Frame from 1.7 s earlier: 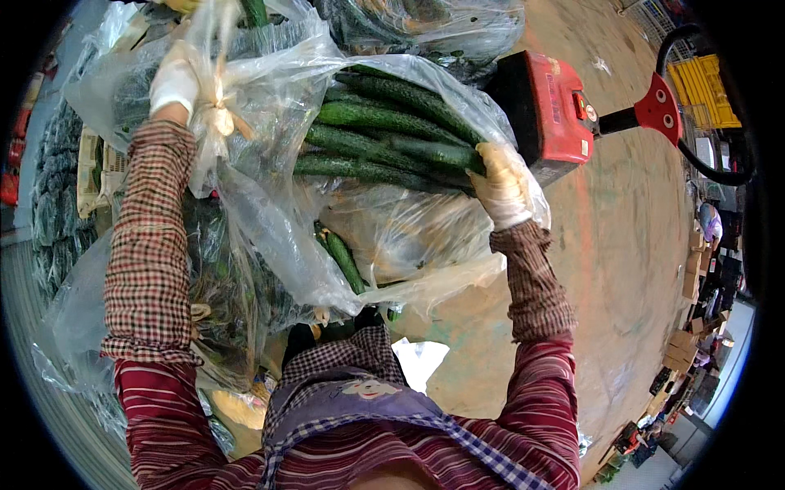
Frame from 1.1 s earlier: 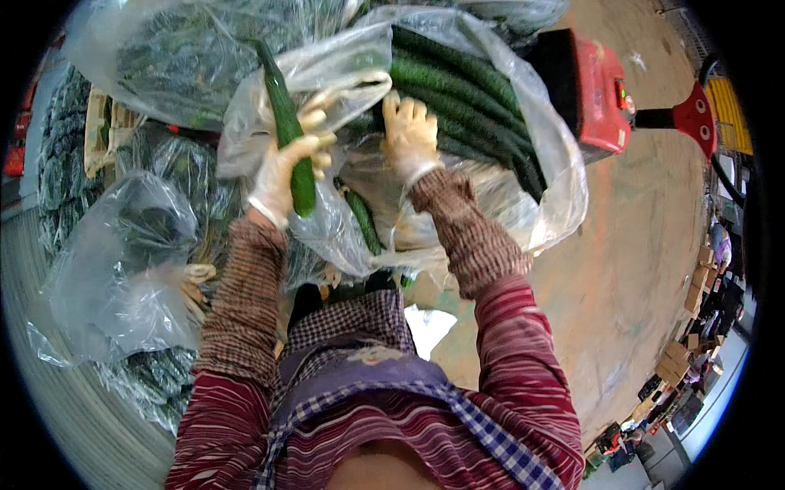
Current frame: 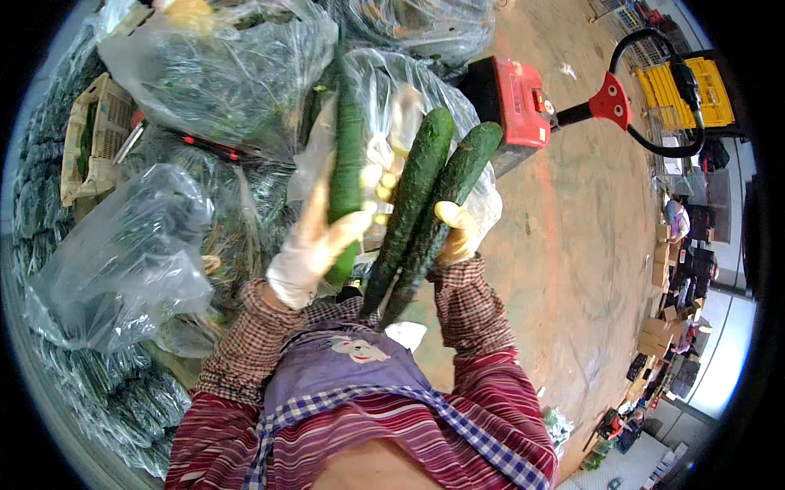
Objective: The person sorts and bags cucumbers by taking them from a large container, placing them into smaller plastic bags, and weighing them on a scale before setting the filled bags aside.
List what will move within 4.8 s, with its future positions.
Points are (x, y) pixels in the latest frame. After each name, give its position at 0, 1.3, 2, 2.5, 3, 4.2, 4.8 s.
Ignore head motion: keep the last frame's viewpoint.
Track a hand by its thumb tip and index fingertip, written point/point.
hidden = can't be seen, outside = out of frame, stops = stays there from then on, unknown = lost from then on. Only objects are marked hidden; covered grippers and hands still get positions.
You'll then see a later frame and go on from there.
large knotted plastic bag of cucumbers: (399, 141) (399, 141) (399, 141) (399, 141) (399, 141) (356, 139) (364, 141)
small clear plastic bag: (123, 263) (114, 278) (83, 263) (77, 248) (84, 233) stops
long slender cucumber: (346, 165) (181, 292) (124, 195) hidden hidden hidden hidden
pair of dark cucumbers: (427, 214) (165, 329) (127, 247) hidden hidden hidden hidden
long dark cucumber: hidden hidden hidden hidden hidden (370, 129) (398, 150)
green cucumber: hidden hidden hidden hidden hidden (356, 133) (420, 153)
left hand: (365, 220)/(340, 150) (85, 381)/(71, 340) (29, 291)/(29, 270) unknown
right hand: (444, 208)/(407, 174) (153, 236)/(135, 270) (160, 200)/(161, 194) (71, 152)/(71, 118) (351, 168)/(328, 171) (370, 150)/(384, 144) (412, 168)/(389, 147)

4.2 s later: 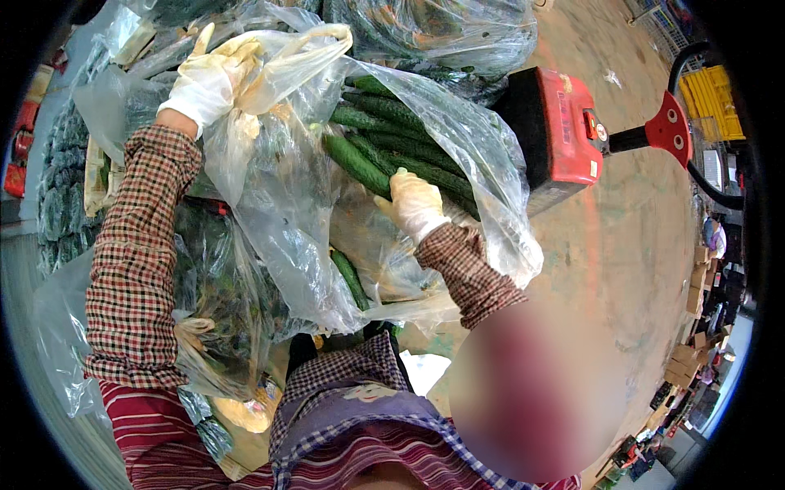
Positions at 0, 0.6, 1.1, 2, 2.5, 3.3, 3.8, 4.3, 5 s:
large knotted plastic bag of cucumbers: (362, 184) (368, 191) (403, 224) (403, 224) (403, 224) (403, 224) (403, 224) (406, 195) (403, 199)
small clear plastic bag: (67, 331) (67, 331) (67, 331) (67, 331) (67, 331) (78, 327) (126, 319) stops
long dark cucumber: (383, 165) (409, 207) (396, 268) (147, 368) (30, 262) hidden hidden hidden hidden
green cucumber: (365, 171) (436, 212) (450, 294) (103, 336) (128, 327) (113, 282) hidden hidden hidden
handful of cucumbers: hidden hidden hidden hidden hidden hidden (426, 154) (422, 125) (417, 132)
left hand: (241, 71)/(255, 49) (244, 42)/(250, 5) (319, 264)/(313, 211) (167, 390)/(165, 385) (36, 293)/(37, 291) (56, 374)/(50, 361) (100, 401)/(78, 378) (328, 91)/(333, 65) (334, 92)/(339, 62)
right hand: (383, 193)/(401, 183) (423, 238)/(399, 199) (450, 336)/(363, 188) (102, 338)/(97, 324) (129, 323)/(114, 307) (121, 271)/(107, 251) (417, 208)/(417, 194) (464, 158)/(474, 121) (442, 179)/(458, 143)

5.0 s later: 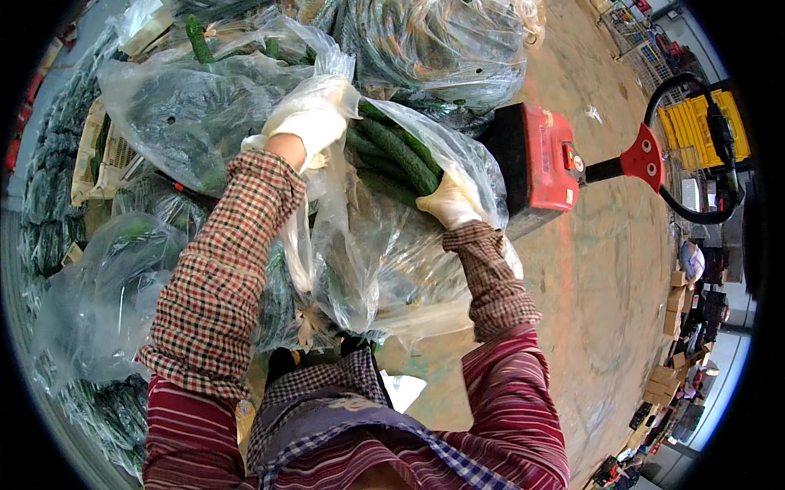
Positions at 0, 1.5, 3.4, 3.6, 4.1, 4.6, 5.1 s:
large knotted plastic bag of cucumbers: (386, 214) (160, 453) (401, 262) (367, 256) (369, 255) (359, 255) (363, 252)
small clear plastic bag: (104, 300) (107, 319) (74, 261) stops
handful of cucumbers: (402, 153) (42, 342) hidden hidden hidden hidden hidden
pair of dark cucumbers: hidden hidden (397, 254) (397, 254) (397, 254) (397, 254) (391, 274)

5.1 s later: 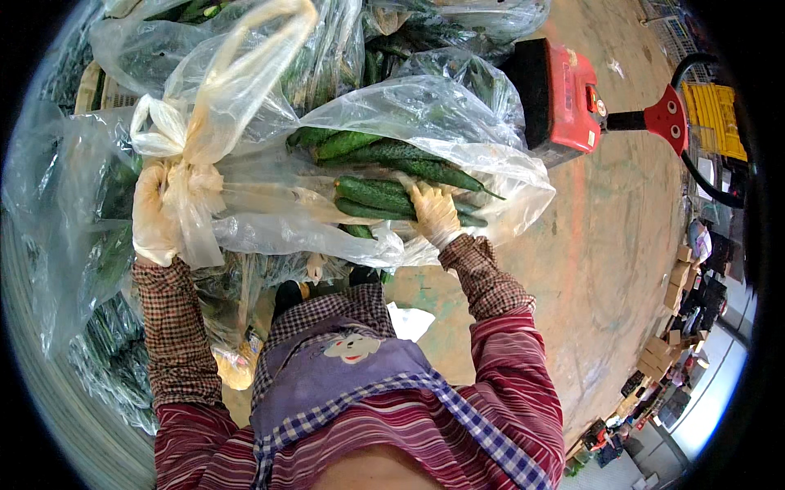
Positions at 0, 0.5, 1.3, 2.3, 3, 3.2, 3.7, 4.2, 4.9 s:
large knotted plastic bag of cucumbers: (368, 178) (366, 179) (371, 205) (371, 205) (371, 184) (375, 178) (367, 176) (368, 184) (381, 180)
small clear plastic bag: (71, 214) (71, 214) (105, 235) (98, 211) stops
pair of dark cucumbers: (399, 203) (501, 178) hidden (71, 244) hidden hidden hidden hidden hidden
bunch of green cucumbers: (374, 149) (374, 149) (374, 149) (374, 149) (374, 149) (374, 149) (350, 142) (349, 153) (351, 258)
left hand: (166, 166)/(193, 147) (207, 158)/(213, 141) (47, 318)/(47, 301) unknown
right hand: (414, 215)/(412, 182) (458, 251)/(485, 179) unknown

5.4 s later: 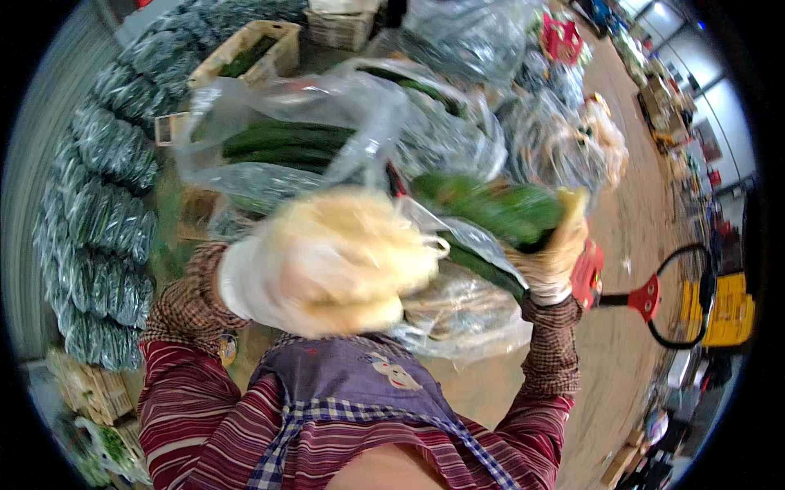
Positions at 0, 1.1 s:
small clear plastic bag: (288, 141) (281, 162)
bunch of green cucumbers: (497, 211) (290, 142)
left hand: (381, 308)/(419, 288) (158, 99)/(173, 88)
right hand: (515, 228)/(567, 186) (413, 136)/(417, 139)

